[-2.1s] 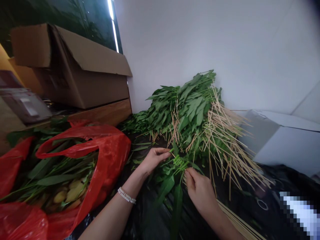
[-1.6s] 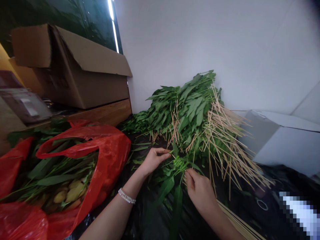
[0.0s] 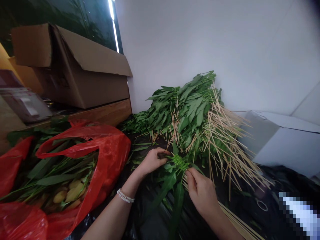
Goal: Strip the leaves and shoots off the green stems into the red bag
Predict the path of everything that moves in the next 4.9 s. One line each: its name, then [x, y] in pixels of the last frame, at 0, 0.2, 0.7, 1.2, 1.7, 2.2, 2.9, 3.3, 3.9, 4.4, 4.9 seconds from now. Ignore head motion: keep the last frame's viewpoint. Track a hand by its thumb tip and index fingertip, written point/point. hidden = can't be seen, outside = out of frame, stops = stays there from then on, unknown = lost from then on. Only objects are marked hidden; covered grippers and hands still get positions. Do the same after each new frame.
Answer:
bamboo skewer threaded with greens: [179, 164] [181, 163] [162, 189] [166, 178] [180, 162] stops
left hand: [166, 160]/[171, 155] [158, 156]/[164, 151] [164, 158]/[171, 153] [164, 153]/[166, 152] [170, 152]/[172, 149] [172, 153]/[172, 150] [173, 152]/[172, 150] [173, 152]/[172, 150] [173, 153]/[172, 151] [172, 155]/[173, 152] [171, 156]/[172, 155]
right hand: [189, 173]/[186, 177] [191, 175]/[188, 180] [174, 199]/[173, 207] [180, 187]/[177, 193] [189, 173]/[185, 175] [189, 172]/[185, 175] [189, 173]/[184, 175] [189, 173]/[183, 175] [189, 173]/[183, 176] stops

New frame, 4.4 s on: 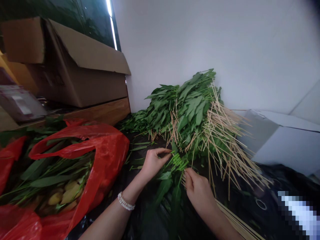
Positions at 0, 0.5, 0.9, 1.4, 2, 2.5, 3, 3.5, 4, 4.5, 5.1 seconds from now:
bamboo skewer threaded with greens: [178, 162] [178, 163] [178, 162] [181, 159] [186, 156] [181, 159] [177, 161] stops
left hand: [171, 155]/[172, 152] [170, 155]/[171, 155] [172, 157]/[173, 156] [171, 153]/[173, 161] [154, 138]/[156, 136] [152, 136]/[156, 136] [165, 147]/[165, 144] [170, 152]/[169, 149] stops
right hand: [188, 173]/[182, 176] [187, 173]/[183, 177] [187, 173]/[183, 177] [190, 170]/[186, 173] [193, 167]/[190, 170] [190, 171]/[188, 177] [186, 172]/[183, 177] stops

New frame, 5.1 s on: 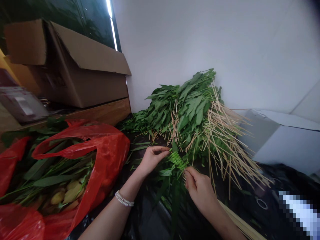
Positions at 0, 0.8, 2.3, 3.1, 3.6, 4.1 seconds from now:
bamboo skewer threaded with greens: [177, 161] [177, 161] [172, 154] [199, 129] [205, 128] [181, 138]
left hand: [171, 152]/[171, 150] [170, 153]/[170, 152] [173, 153]/[170, 150] [166, 147]/[166, 151] [159, 146]/[155, 138] [156, 141]/[157, 147]
right hand: [186, 172]/[184, 179] [186, 172]/[184, 179] [188, 170]/[182, 169] [212, 161]/[205, 156] [216, 156]/[210, 153] [203, 160]/[195, 162]

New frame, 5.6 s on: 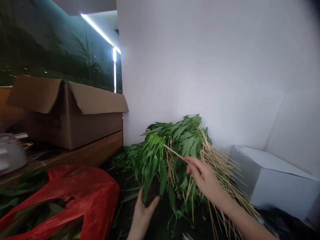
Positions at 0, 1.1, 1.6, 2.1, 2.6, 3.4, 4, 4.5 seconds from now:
bamboo skewer threaded with greens: [156, 145] [160, 133] hidden hidden hidden hidden hidden hidden
red plastic bag: [67, 207] [67, 207] [67, 207] [67, 207] outside outside outside outside
left hand: [160, 195]/[152, 184] [165, 214]/[165, 200] [172, 237]/[175, 221] outside/[153, 228] outside/[37, 233] outside/[23, 238] outside/[5, 230] outside/[20, 232]
right hand: [190, 165]/[182, 160] [166, 153]/[166, 148] [211, 239]/[199, 232] outside outside [116, 198]/[111, 179] [118, 207]/[114, 187] [120, 209]/[115, 189]

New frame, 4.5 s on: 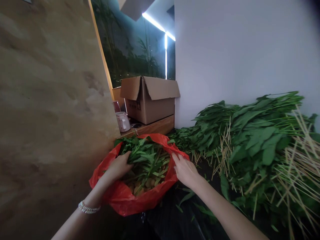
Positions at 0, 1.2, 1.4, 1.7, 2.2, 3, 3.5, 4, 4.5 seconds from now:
red plastic bag: [140, 173] [143, 176] [139, 179] [136, 167] stops
bunch of leafy green stems: [138, 153] [109, 115] [145, 120] [194, 145] [204, 164] [215, 185] [225, 184] stops
left hand: [133, 165]/[133, 156] [127, 137]/[123, 136] [157, 139]/[157, 143] [205, 159]/[203, 158] unknown
right hand: [177, 166]/[173, 153] [179, 174]/[175, 161] [181, 185]/[174, 170] [201, 224]/[188, 206] outside/[225, 237] [245, 228]/[227, 220] [254, 203]/[243, 191] [243, 207]/[237, 196] [246, 206]/[239, 199]

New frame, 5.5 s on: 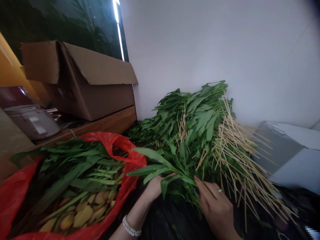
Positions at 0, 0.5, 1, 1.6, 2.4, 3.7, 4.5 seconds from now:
single leafy green stem: [171, 170] [175, 168] [179, 174] [179, 183] [178, 186] [178, 182] [175, 184]
left hand: [177, 175]/[177, 172] [162, 183]/[163, 189] [175, 172]/[178, 172] [177, 180]/[176, 180] [170, 182]/[174, 182] outside unknown
right hand: [202, 190]/[195, 177] [207, 189]/[200, 175] [204, 192]/[197, 178] [204, 195]/[193, 182] [201, 197]/[191, 184] [196, 191]/[192, 185] [193, 191]/[189, 186]

